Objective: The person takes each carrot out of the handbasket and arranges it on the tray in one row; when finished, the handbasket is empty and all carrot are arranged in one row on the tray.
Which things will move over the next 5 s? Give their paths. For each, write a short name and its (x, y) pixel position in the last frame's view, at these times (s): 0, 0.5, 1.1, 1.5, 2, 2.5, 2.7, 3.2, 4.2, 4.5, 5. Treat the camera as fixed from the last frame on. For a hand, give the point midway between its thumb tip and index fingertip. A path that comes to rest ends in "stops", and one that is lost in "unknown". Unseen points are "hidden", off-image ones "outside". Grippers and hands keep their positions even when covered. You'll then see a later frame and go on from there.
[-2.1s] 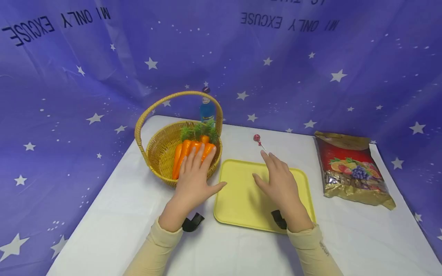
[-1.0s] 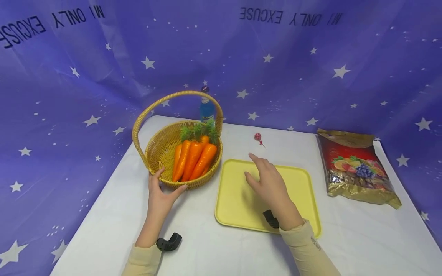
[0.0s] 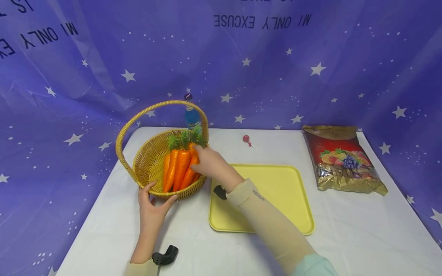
orange toy carrot: (191, 172) (187, 173) (189, 165) (189, 165) (203, 171) (222, 195) (219, 199) (216, 196) (220, 199) stops
orange toy carrot: (191, 150) (191, 150) (191, 150) (191, 150) (191, 150) (191, 150) (191, 150) (191, 150) (191, 150) (191, 150) (181, 158)
right hand: (190, 156) (186, 158) (185, 155) (187, 150) (203, 156) (218, 180) (215, 184) (210, 182) (199, 161) (187, 161) (182, 161)

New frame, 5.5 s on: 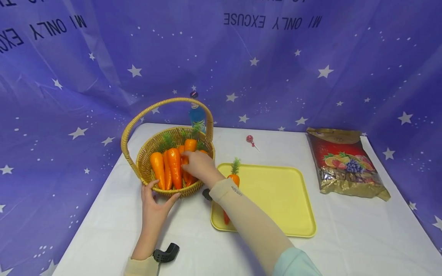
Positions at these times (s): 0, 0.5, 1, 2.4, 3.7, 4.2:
orange toy carrot: (189, 156) (188, 154) (193, 151) (235, 197) (233, 198) (241, 195)
right hand: (179, 160) (179, 156) (186, 153) (230, 199) (231, 189) (216, 172)

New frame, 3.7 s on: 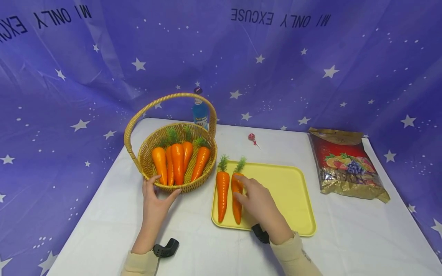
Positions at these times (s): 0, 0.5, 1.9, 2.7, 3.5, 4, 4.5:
orange toy carrot: (237, 195) (246, 193) stops
orange toy carrot: (200, 162) (200, 162) (194, 162) (193, 158) (191, 153) (202, 154) (235, 167)
right hand: (233, 186) (218, 169) (190, 165) (186, 162) (182, 152) (193, 155) (228, 169)

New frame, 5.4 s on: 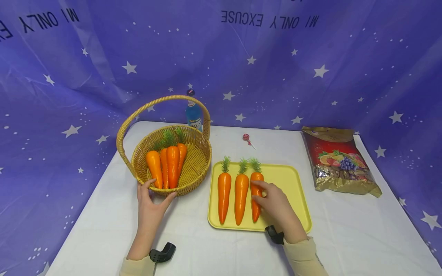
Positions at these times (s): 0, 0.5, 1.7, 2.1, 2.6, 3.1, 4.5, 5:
orange toy carrot: (257, 194) (245, 196) (243, 196) (244, 197) (249, 197) stops
right hand: (251, 191) (240, 193) (238, 193) (243, 184) (220, 164) (198, 170) (169, 174) (170, 170)

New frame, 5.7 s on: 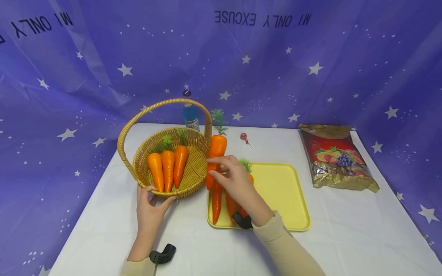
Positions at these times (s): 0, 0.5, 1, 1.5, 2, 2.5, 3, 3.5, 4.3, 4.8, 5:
orange toy carrot: (215, 159) (258, 174) (262, 192) (257, 196) (257, 195) (257, 196) (253, 196) (252, 196) (248, 190) stops
right hand: (207, 168) (250, 180) (257, 193) (253, 195) (255, 191) (257, 191) (254, 195) (256, 193) (227, 167) (183, 164) (179, 165)

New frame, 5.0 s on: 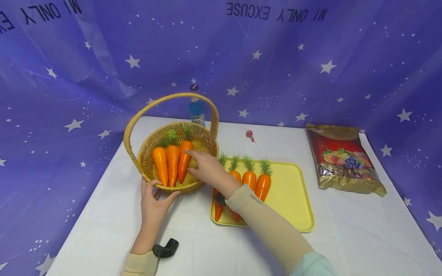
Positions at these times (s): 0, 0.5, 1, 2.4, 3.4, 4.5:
orange toy carrot: (184, 159) (184, 160) (184, 159) (186, 158) (191, 145) (258, 170)
right hand: (184, 160) (181, 161) (179, 162) (178, 161) (184, 149) (253, 177)

